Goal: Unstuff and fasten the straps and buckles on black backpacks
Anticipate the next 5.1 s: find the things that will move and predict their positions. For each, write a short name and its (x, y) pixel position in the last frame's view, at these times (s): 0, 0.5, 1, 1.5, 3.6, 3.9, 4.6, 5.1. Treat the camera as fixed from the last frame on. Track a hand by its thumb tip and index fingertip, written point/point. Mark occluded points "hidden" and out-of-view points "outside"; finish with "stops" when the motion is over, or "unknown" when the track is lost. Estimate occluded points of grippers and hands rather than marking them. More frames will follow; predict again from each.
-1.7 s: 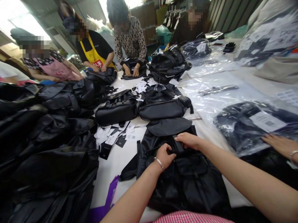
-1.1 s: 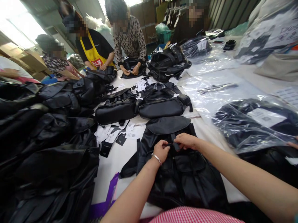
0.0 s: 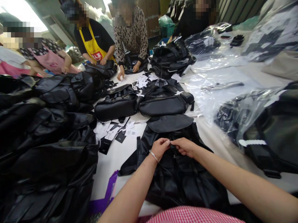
black flap backpack: (178, 165) (179, 164) (179, 163) (178, 162) (166, 142) (172, 152) (178, 163) (178, 163)
left hand: (171, 142)/(169, 141) (171, 150)/(171, 148) (174, 158)/(172, 154) (174, 158)/(172, 154) (172, 152)/(172, 151) (172, 152)/(173, 152) (171, 150)/(173, 151) (170, 147)/(172, 151)
right hand: (171, 142)/(174, 146) (176, 140)/(180, 143) (174, 140)/(175, 143) (173, 145)/(173, 145) (171, 138)/(176, 141) stops

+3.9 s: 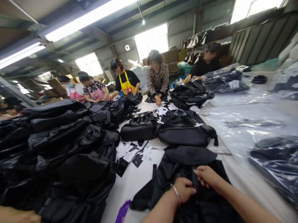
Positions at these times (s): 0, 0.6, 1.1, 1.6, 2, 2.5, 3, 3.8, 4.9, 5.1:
black flap backpack: (196, 192) (205, 212) (204, 211) (203, 209) (203, 209) (203, 210) (203, 210) (202, 208) (203, 211) (203, 211)
left hand: (196, 193)/(197, 192) (194, 189)/(196, 192) (192, 186)/(195, 191) (193, 185)/(195, 191) (193, 186)/(196, 191) (199, 189)/(197, 189) (198, 186)/(195, 190) (198, 185)/(195, 190) (198, 196)/(196, 190) (197, 195)/(195, 190)
right hand: (192, 171)/(199, 177) (195, 173)/(199, 178) (197, 178)/(198, 178) (199, 190)/(195, 190) (203, 195)/(198, 191) (203, 175)/(204, 181) (204, 174)/(203, 178) (201, 178)/(201, 183) (196, 180)/(201, 187) (194, 178)/(197, 183)

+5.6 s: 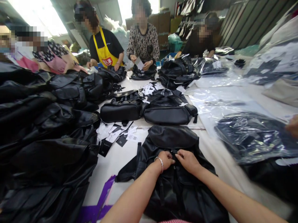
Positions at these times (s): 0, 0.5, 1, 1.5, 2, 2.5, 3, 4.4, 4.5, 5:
black flap backpack: (177, 173) (171, 155) (171, 153) (172, 156) (173, 154) (177, 173) stops
left hand: (174, 163)/(172, 161) (173, 160)/(170, 159) (175, 161)/(171, 159) (175, 156)/(172, 159) (176, 154)/(171, 158) (172, 154)/(171, 160) (171, 155)/(172, 159) (173, 159)/(172, 161) (173, 158)/(172, 161) unknown
right hand: (176, 155)/(178, 159) (178, 156)/(174, 150) (176, 158)/(174, 153) (174, 154)/(172, 152) (173, 155)/(174, 153) (175, 155)/(174, 157) (175, 156)/(175, 159) (177, 156)/(175, 157) (177, 156)/(175, 155) (176, 161)/(175, 161)

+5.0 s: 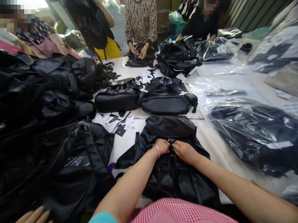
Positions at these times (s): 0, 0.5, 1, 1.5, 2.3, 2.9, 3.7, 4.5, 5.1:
black flap backpack: (174, 160) (174, 160) (174, 160) (174, 160) (173, 160) (174, 160) (174, 162) (173, 161) (169, 164)
right hand: (174, 149)/(173, 149) (174, 147)/(174, 149) (174, 147)/(174, 148) (175, 150)/(173, 150) (174, 141)/(173, 140) (175, 151)/(170, 150) (174, 149)/(175, 153) (189, 130)/(195, 123) (202, 154)/(191, 146)

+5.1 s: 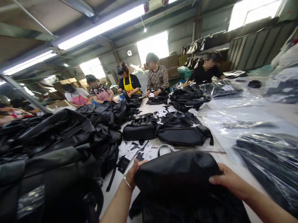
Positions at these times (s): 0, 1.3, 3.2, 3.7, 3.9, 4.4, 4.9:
black flap backpack: (184, 189) (166, 180) (155, 170) (165, 172) (165, 174) (172, 179) (172, 179)
white paper tags: hidden hidden hidden (130, 147) (129, 150) (155, 158) (139, 156)
left hand: (138, 158)/(150, 163) (181, 104)/(156, 79) unknown
right hand: (211, 178)/(203, 171) (200, 161)/(186, 145) unknown

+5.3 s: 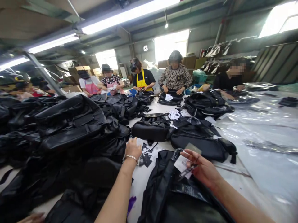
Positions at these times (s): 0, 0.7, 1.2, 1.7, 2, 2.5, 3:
black flap backpack: (182, 195) (182, 195) (182, 195) (182, 195) (186, 192) (180, 187) (182, 187)
black and white hang tag bundle: (187, 161) (193, 174) (198, 186) (212, 183) (202, 192) (179, 174) (182, 175)
left hand: (143, 144)/(141, 142) (192, 178)/(193, 184) (211, 198)/(212, 209) (195, 175)/(195, 183) (179, 147)/(179, 146) (182, 157)/(185, 156) (182, 156)/(184, 156)
right hand: (191, 152)/(186, 151) (195, 178)/(184, 170) (223, 213)/(215, 191) (200, 186)/(198, 193) (192, 165)/(193, 167) (182, 158)/(181, 159) (185, 160)/(184, 164)

